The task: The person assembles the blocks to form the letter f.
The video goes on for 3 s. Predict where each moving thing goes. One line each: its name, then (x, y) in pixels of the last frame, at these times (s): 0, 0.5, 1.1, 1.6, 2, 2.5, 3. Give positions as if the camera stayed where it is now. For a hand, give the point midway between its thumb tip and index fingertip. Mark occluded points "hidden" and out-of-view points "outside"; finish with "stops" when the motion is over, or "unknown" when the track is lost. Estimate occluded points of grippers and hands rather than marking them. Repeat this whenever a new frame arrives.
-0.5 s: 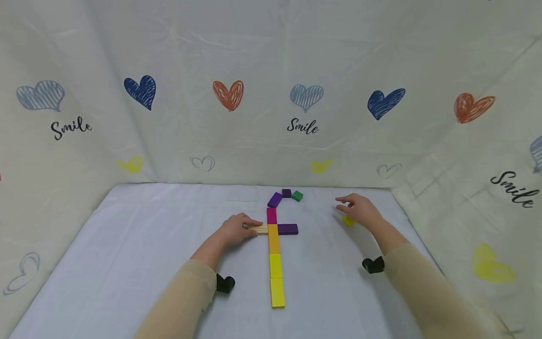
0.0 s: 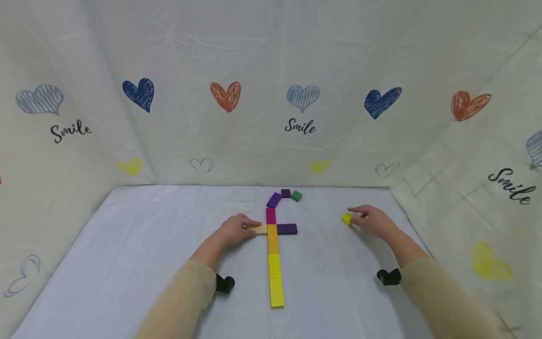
small yellow cube block: (346, 219) (347, 218) (341, 216) (320, 211) (306, 206) stops
right hand: (357, 216) (354, 220) (348, 218) (328, 213) (315, 207) stops

